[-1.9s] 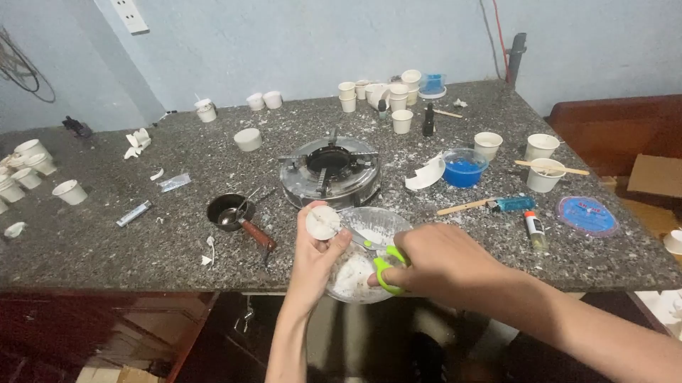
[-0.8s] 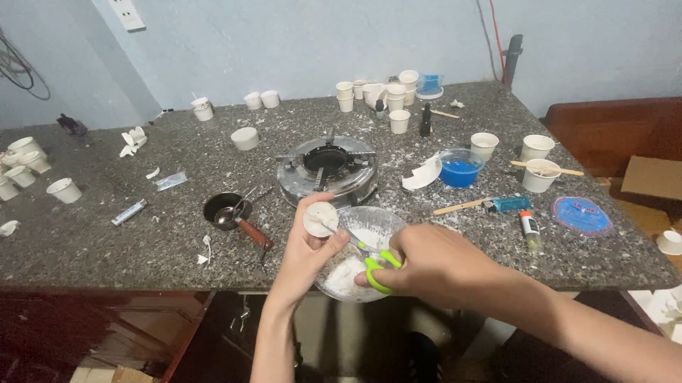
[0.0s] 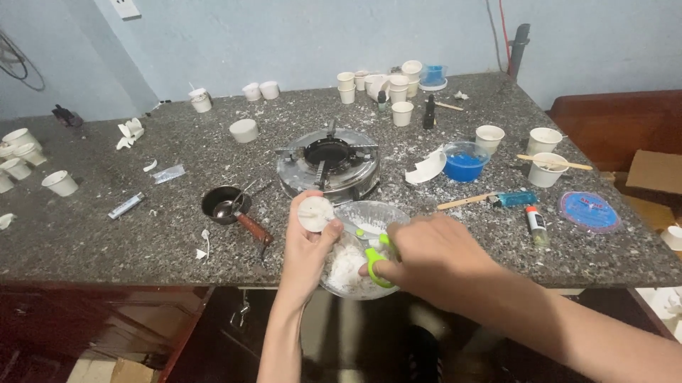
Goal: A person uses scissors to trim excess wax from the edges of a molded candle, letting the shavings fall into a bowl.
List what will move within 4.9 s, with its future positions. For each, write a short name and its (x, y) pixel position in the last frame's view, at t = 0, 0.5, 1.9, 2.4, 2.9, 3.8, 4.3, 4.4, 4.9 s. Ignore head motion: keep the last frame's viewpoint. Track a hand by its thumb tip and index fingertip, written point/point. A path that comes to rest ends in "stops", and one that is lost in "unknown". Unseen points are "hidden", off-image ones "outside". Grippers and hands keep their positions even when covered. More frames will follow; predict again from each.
green-handled scissors: (369, 242) (366, 236) (372, 247) (375, 242) (359, 254) (371, 250) (368, 241) (367, 243) (361, 255)
left hand: (339, 219)/(323, 195) (335, 213)/(316, 192) (282, 201)/(330, 195) (284, 199)/(329, 194) (276, 204)/(318, 206) (348, 233)/(336, 205) (345, 217)/(338, 202) (337, 217)/(331, 202) (297, 208)/(328, 206)
right hand: (375, 268)/(409, 259) (369, 255)/(400, 242) (379, 273)/(416, 273) (382, 263)/(421, 269) (370, 275)/(408, 270) (380, 272)/(419, 286) (374, 259)/(397, 237) (365, 269)/(413, 267) (370, 270)/(400, 294)

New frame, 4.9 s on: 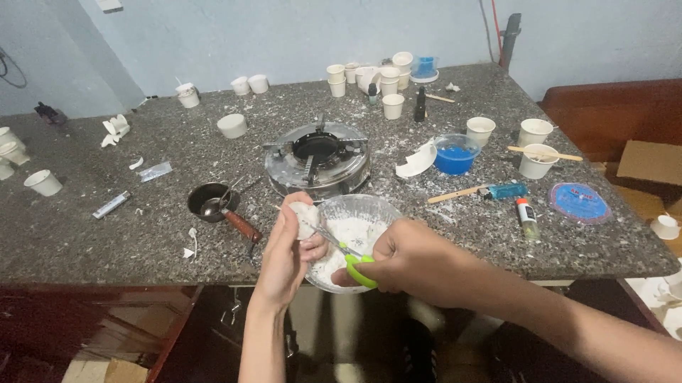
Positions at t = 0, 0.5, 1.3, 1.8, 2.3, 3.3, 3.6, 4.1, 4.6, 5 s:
round white wax candle with wick: (305, 219) (300, 213) (304, 207) (306, 208) (306, 211) (312, 210) (311, 211) (311, 213) (298, 202) (297, 203)
green-handled scissors: (347, 252) (353, 237) (361, 236) (368, 233) (368, 239) (366, 238) (366, 236) (366, 237) (358, 241) (340, 254)
left hand: (281, 205)/(314, 202) (316, 211)/(318, 199) (271, 191)/(315, 194) (271, 200)/(314, 193) (269, 203)/(313, 196) (280, 207)/(327, 196) (273, 205)/(320, 196) (280, 200)/(321, 191) (273, 207)/(311, 191) (273, 206)/(312, 181)
right hand: (357, 266)/(387, 290) (356, 261)/(392, 255) (372, 261)/(399, 241) (371, 260)/(413, 245) (380, 257)/(411, 246) (377, 259)/(407, 248) (375, 258)/(409, 247) (373, 259)/(413, 242) (364, 266)/(397, 274) (355, 272)/(377, 294)

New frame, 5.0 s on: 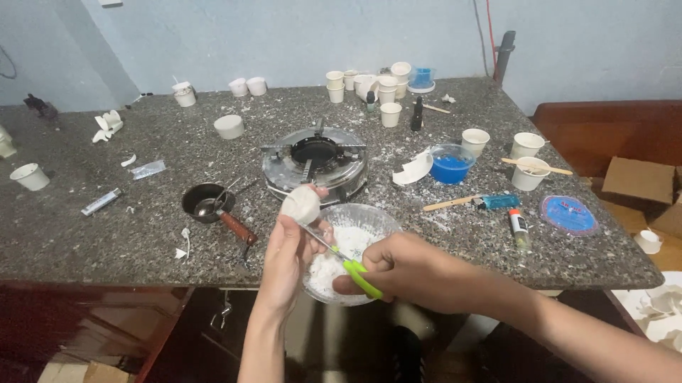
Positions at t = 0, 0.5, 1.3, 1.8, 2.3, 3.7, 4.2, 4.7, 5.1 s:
round white wax candle with wick: (300, 205) (288, 203) (305, 203) (289, 201) (286, 200) (299, 204) (316, 211) (318, 227) (323, 237)
green-handled scissors: (342, 257) (339, 255) (345, 248) (341, 252) (347, 251) (348, 254) (349, 252) (361, 288) (376, 303)
left hand: (278, 207)/(316, 185) (277, 214)/(292, 184) (299, 212)/(311, 190) (278, 204)/(295, 185) (272, 204)/(290, 183) (282, 205)/(305, 185) (310, 221)/(328, 193) (314, 239)/(332, 212) (326, 253)/(330, 222)
right hand: (357, 275)/(378, 298) (339, 275)/(372, 297) (338, 259)/(366, 298) (341, 275)/(369, 294) (340, 266)/(377, 299) (350, 264)/(378, 304) (350, 261)/(379, 301) (361, 315)/(376, 321) (368, 315)/(381, 329)

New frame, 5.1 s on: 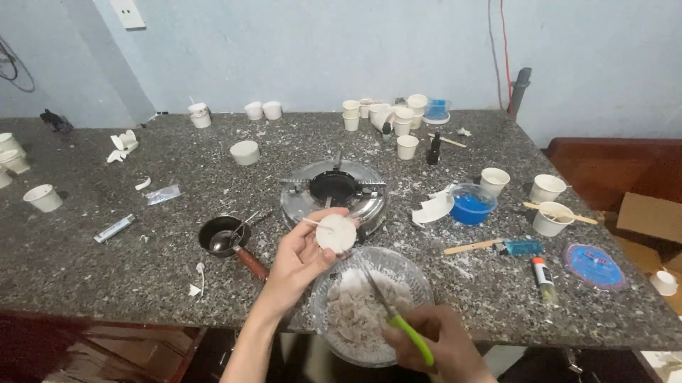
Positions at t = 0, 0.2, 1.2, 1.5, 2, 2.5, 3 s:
round white wax candle with wick: (336, 233) (345, 235) (328, 205) (321, 186) (330, 186) (359, 164) (358, 189)
green-handled scissors: (393, 314) (381, 305) (373, 276) (365, 253) (375, 250) (381, 230) (384, 252)
left hand: (339, 254)/(345, 214) (346, 255)/(354, 217) (331, 226)/(335, 187) (323, 206)/(331, 167) (320, 218)/(321, 173) (312, 202)/(313, 175) (303, 215)/(315, 186)
right hand: (382, 328)/(397, 345) (373, 317)/(410, 343) (367, 308)/(365, 309) (353, 275)/(366, 304) (371, 284)/(390, 302) (364, 250)/(394, 283) (371, 268)/(406, 313)

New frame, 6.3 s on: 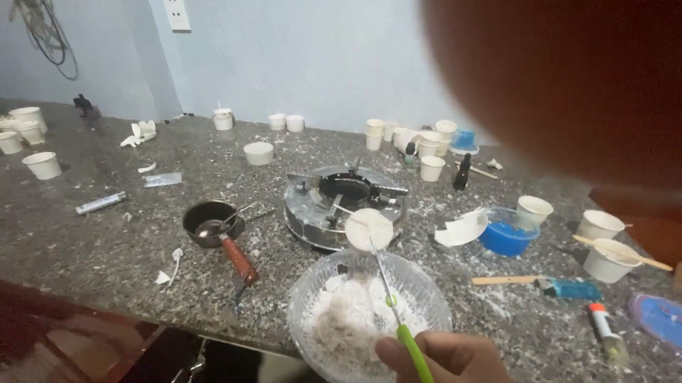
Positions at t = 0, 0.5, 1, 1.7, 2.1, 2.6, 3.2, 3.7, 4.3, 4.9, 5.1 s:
round white wax candle with wick: hidden (367, 232) (382, 226) (347, 267) (329, 279) (345, 268) (337, 269) (357, 272) (341, 267) (356, 272) (348, 268)
green-handled scissors: hidden (396, 318) (410, 313) (392, 352) (378, 364) (391, 357) (406, 365) (412, 360) stops

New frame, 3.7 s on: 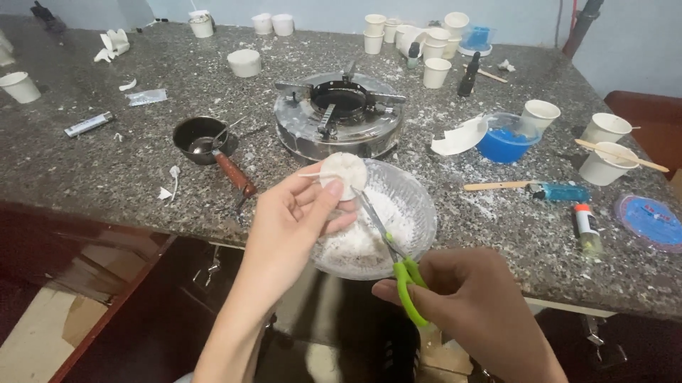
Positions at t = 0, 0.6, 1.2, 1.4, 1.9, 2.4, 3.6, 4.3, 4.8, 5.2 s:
round white wax candle with wick: (343, 176) (328, 171) (342, 176) (335, 173) (330, 175) (333, 172) (329, 177) (334, 176) (329, 166) (321, 156)
left hand: (340, 190)/(350, 174) (326, 181)/(335, 170) (340, 185)/(356, 183) (332, 180)/(348, 185) (325, 184)/(340, 181) (330, 181)/(343, 196) (323, 184)/(341, 185) (334, 192)/(330, 162) (335, 180)/(327, 158) (330, 170)/(328, 153)
right hand: (376, 290)/(437, 316) (387, 284)/(426, 319) (392, 286)/(428, 314) (397, 283)/(441, 312) (369, 286)/(437, 309) (395, 287)/(421, 317) (395, 290)/(446, 316) (376, 298)/(431, 320) (368, 286)/(419, 314) (371, 282)/(402, 310)

